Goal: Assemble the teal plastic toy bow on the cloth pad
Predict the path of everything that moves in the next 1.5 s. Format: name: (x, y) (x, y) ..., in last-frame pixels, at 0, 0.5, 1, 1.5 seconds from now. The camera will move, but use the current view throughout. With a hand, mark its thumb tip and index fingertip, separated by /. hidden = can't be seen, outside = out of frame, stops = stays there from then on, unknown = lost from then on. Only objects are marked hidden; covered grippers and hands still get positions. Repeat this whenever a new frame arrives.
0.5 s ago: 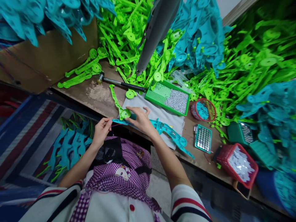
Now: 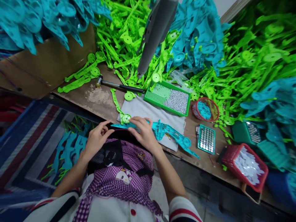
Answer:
thin dark bow string: hidden (135, 117) (141, 110) (139, 110)
left hand: (113, 128)/(112, 123) (120, 115)/(120, 116) (113, 120)/(116, 121) (113, 111)/(114, 105)
right hand: (128, 127)/(127, 120) (142, 117)/(140, 120) (120, 125)/(114, 111) (118, 109)/(118, 111)

